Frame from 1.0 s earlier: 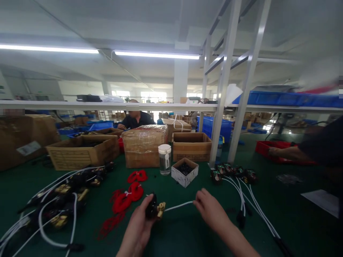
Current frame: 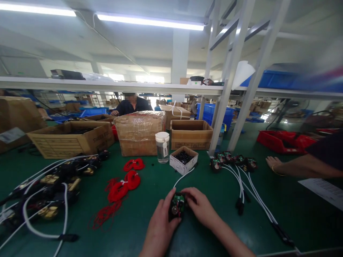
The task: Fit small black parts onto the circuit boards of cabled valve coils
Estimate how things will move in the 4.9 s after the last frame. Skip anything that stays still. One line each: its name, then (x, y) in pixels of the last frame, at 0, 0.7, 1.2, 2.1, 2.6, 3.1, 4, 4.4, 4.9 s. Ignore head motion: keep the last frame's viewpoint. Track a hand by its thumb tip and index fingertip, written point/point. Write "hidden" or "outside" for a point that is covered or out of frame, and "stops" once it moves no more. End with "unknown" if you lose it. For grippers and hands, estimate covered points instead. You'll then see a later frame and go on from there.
black valve coil with circuit board and white cable: (177, 205) (182, 203) (182, 204) (181, 206) (182, 206) (184, 210) (186, 219) stops
thin red rubber sealing ring: hidden hidden hidden hidden (109, 214) (127, 198) (170, 210) (172, 208) (181, 208)
left hand: (177, 219)/(174, 190) (183, 214)/(178, 191) (184, 212)/(178, 192) (107, 232)/(107, 229) (105, 215)/(107, 221) (134, 193)/(129, 200) (164, 200)/(166, 206) (168, 199)/(173, 206) (180, 210)/(180, 211)
right hand: (188, 200)/(181, 195) (190, 201)/(180, 193) (190, 201)/(182, 194) (190, 202)/(185, 195) (189, 202)/(184, 196) (189, 196)/(184, 190) (180, 213)/(176, 206) (180, 208)/(176, 203) (188, 210)/(184, 208)

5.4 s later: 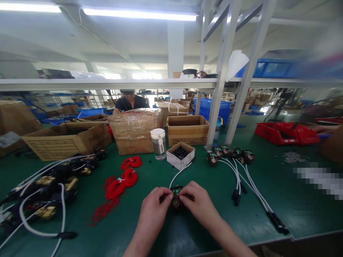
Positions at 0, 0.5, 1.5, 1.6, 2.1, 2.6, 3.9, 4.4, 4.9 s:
thin red rubber sealing ring: (176, 196) (174, 198) (176, 190) (176, 190) (176, 188) stops
left hand: (172, 195)/(173, 198) (170, 198)/(172, 201) (171, 190)/(174, 193) (171, 189)/(174, 192) (171, 189)/(172, 191) stops
right hand: (182, 197)/(179, 200) (180, 200)/(176, 203) (182, 192)/(178, 195) (182, 192)/(178, 195) (182, 189)/(179, 189) (182, 189)/(179, 189) (180, 187)/(179, 189) (180, 185)/(181, 189) (181, 188)/(181, 188)

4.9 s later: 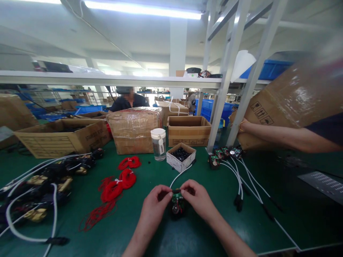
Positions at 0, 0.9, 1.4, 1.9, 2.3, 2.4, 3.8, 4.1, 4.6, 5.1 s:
left hand: (173, 192)/(171, 194) (170, 212)/(170, 194) (171, 213)/(170, 194) (171, 215)/(171, 194) (170, 200)/(172, 193) (172, 198)/(172, 193) (175, 215)/(172, 193) (175, 214)/(171, 193) (170, 222)/(172, 194) (171, 217)/(170, 192)
right hand: (182, 193)/(181, 192) (187, 213)/(180, 191) (186, 210)/(180, 191) (185, 207)/(181, 191) (185, 200)/(180, 191) (184, 196)/(180, 192) (184, 213)/(180, 191) (185, 214)/(180, 191) (189, 187)/(186, 180) (173, 155)/(175, 153)

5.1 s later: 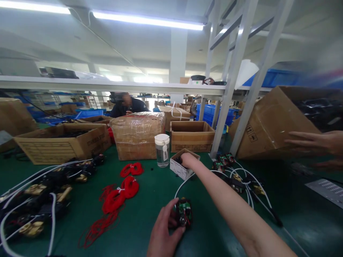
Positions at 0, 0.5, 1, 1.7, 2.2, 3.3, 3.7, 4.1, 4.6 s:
small black plastic part: hidden (183, 160) (202, 206) (190, 215) (187, 212) (188, 211) (190, 213) (189, 211) (188, 210)
right hand: (177, 162)/(179, 159) (183, 159)/(184, 158) (204, 212)/(202, 199) (190, 215)/(192, 218) (189, 214)/(190, 216) (190, 214)/(188, 215) (191, 215)/(193, 221) (190, 213)/(190, 213) (191, 210)/(190, 216)

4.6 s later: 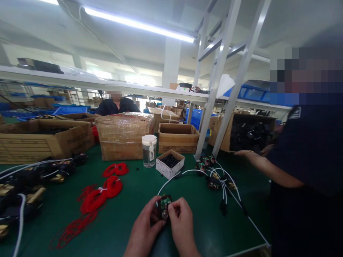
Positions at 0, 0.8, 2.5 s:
black valve coil with circuit board and white cable: (165, 207) (166, 208) (198, 168)
left hand: (161, 222)/(160, 199) (163, 222)/(160, 198) (150, 196)/(150, 190)

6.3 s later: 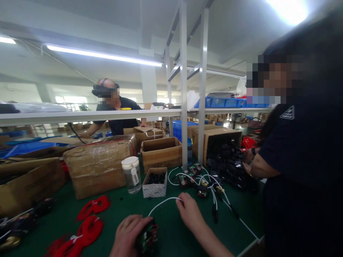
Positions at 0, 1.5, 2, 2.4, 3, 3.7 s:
black valve coil with circuit board and white cable: (146, 238) (152, 225) (148, 228) (149, 225) (157, 225) (151, 230)
left hand: (140, 233)/(153, 219) (145, 244)/(152, 211) (138, 238)/(141, 232) (140, 220)/(147, 212) (156, 212)/(156, 209) (127, 237)/(130, 232)
right hand: (179, 201)/(178, 206) (162, 220)/(157, 221) (159, 235)/(157, 239) (153, 238)/(149, 250) (163, 232)/(156, 207) (158, 236)/(155, 212)

